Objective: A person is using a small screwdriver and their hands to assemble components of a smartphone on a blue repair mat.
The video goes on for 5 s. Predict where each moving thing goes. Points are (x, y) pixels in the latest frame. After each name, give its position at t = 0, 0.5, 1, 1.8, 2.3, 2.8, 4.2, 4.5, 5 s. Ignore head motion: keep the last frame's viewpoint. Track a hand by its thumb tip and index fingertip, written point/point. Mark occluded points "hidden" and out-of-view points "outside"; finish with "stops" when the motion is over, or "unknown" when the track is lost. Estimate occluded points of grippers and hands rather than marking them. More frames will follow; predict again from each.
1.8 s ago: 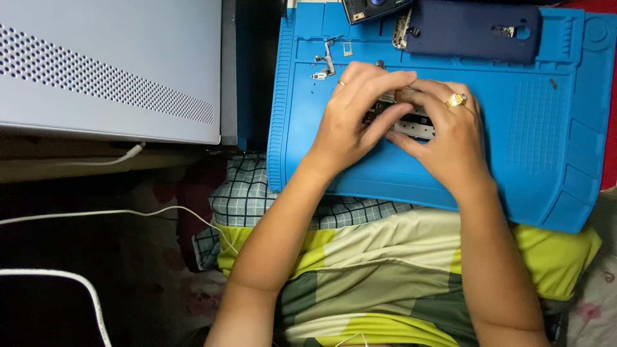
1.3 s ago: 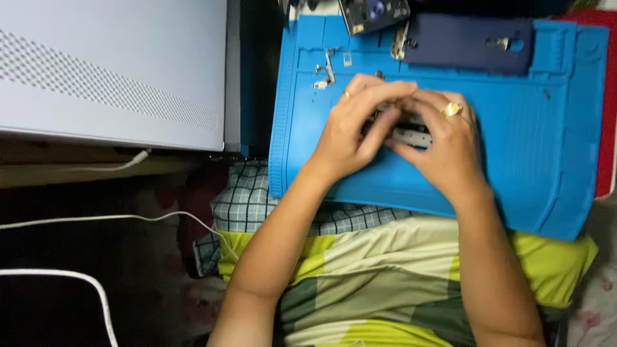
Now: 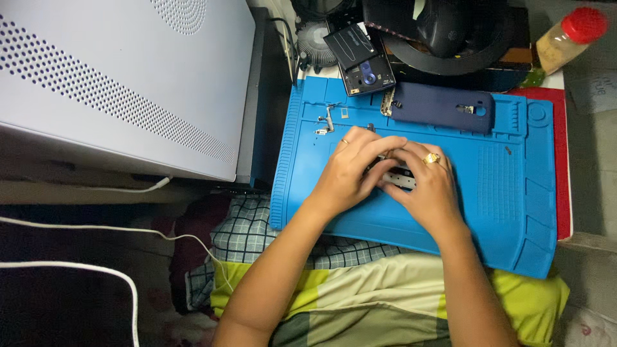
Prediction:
small gold screwdriver: (389, 154) (390, 152) (392, 155) (391, 153) (373, 136) (317, 112) (294, 110) (294, 114) (303, 113)
left hand: (392, 157)/(404, 137) (393, 158)/(403, 134) (391, 157)/(405, 139) (392, 158)/(403, 134) (381, 150)/(377, 118) (323, 115)/(303, 86) (294, 110)/(279, 84) (293, 111)/(277, 85) (302, 112)/(284, 86)
right hand: (379, 180)/(393, 158) (379, 178)/(393, 157) (378, 180)/(393, 159) (382, 181)/(391, 158) (384, 185)/(392, 155) (389, 184)/(385, 172) (385, 179)/(386, 170) (385, 171)/(387, 163) (387, 166)/(389, 162)

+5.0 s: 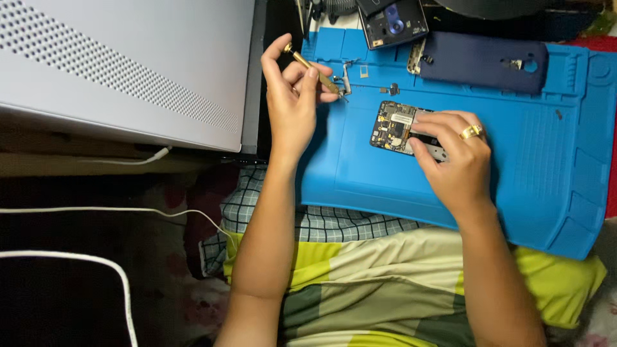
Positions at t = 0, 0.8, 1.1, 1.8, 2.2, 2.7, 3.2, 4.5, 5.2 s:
small gold screwdriver: (314, 71) (388, 101) (390, 102) (391, 101) (385, 100) (367, 113) (374, 111) (390, 119) (400, 118)
left hand: (313, 69)/(291, 38) (387, 100)/(374, 68) (390, 102)/(377, 69) (392, 103)/(380, 71) (387, 112)/(381, 78) (370, 115)/(371, 93) (376, 122)/(376, 100) (388, 122)/(394, 110) (398, 122)/(401, 111)
right hand: (412, 133)/(414, 129) (406, 136)/(413, 131) (409, 133)/(417, 139) (409, 135)/(419, 140) (394, 151)/(416, 117) (397, 150)/(413, 118) (396, 150)/(412, 118) (397, 151)/(400, 128) (394, 149)/(392, 143)

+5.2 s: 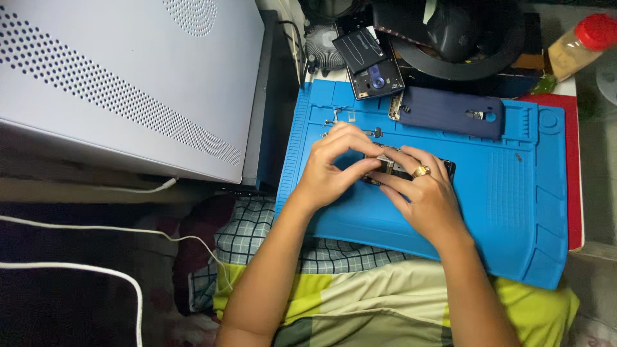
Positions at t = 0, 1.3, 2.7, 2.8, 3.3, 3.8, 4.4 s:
small gold screwdriver: (383, 157) (381, 158) (384, 160) (382, 160) (379, 159) (337, 140) (331, 124)
left hand: (381, 161)/(383, 152) (383, 166)/(383, 153) (382, 163)/(386, 152) (384, 165)/(385, 154) (379, 161)/(381, 152) (346, 131)/(345, 122) (338, 127)/(334, 100)
right hand: (380, 185)/(377, 179) (381, 184)/(381, 180) (381, 184)/(380, 179) (382, 184)/(381, 179) (380, 184)/(380, 180) (380, 186)/(384, 161) (391, 193)/(391, 167)

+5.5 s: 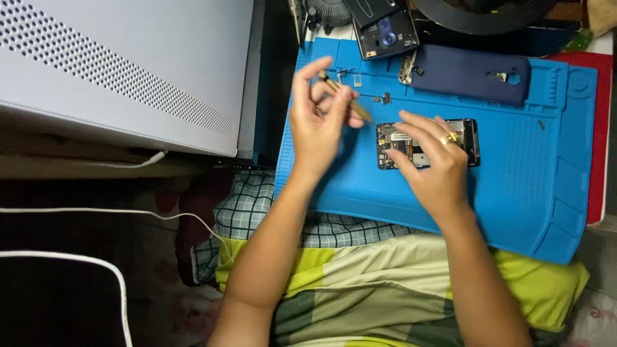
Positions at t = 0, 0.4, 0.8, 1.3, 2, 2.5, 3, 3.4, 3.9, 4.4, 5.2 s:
small gold screwdriver: (345, 96) (373, 112) (374, 112) (384, 117) (356, 106) (354, 105) (357, 105) (361, 107) (366, 110) (379, 115) (383, 111)
left hand: (346, 89)/(329, 63) (372, 104)/(360, 77) (373, 105)/(362, 78) (388, 120)/(381, 89) (359, 103)/(341, 77) (359, 106)/(340, 84) (362, 106)/(345, 83) (366, 108)/(351, 85) (372, 113)/(361, 89) (383, 118)/(392, 97) (384, 116)/(395, 95)
right hand: (388, 148)/(396, 126) (393, 143)/(399, 137) (393, 142)/(402, 146) (393, 142)/(404, 147) (386, 165)/(402, 126) (384, 174)/(396, 135) (386, 181)/(404, 148) (385, 180)/(408, 150) (386, 181)/(409, 152) (385, 177)/(405, 151) (384, 176)/(402, 150)

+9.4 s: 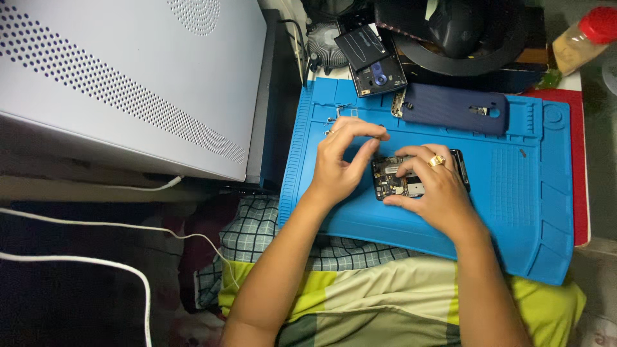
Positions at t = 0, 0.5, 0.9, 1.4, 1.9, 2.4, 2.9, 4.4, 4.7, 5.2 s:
opened smartphone with exposed circuit board: (420, 174) (420, 175) (420, 179) (429, 186) (440, 191) (444, 164) (424, 166) (420, 183) stops
small gold screwdriver: (380, 144) (376, 142) (354, 143) (344, 129) (354, 147) (389, 171) (371, 156) (360, 139) (346, 129) (364, 130)
left hand: (381, 141)/(385, 132) (381, 143)/(386, 135) (352, 134)/(353, 123) (347, 133)/(352, 113) (370, 145)/(371, 120) (407, 190)/(399, 168) (384, 162)/(393, 154) (371, 144)/(362, 152) (361, 134)/(360, 135) (370, 142)/(356, 102)
right hand: (383, 199)/(401, 175) (384, 201)/(399, 175) (403, 202)/(405, 172) (407, 197)/(416, 149) (447, 174)/(445, 160) (461, 166)/(512, 128) (426, 174)/(465, 127) (392, 206)/(401, 159) (391, 207)/(400, 163) (385, 205)/(387, 163)

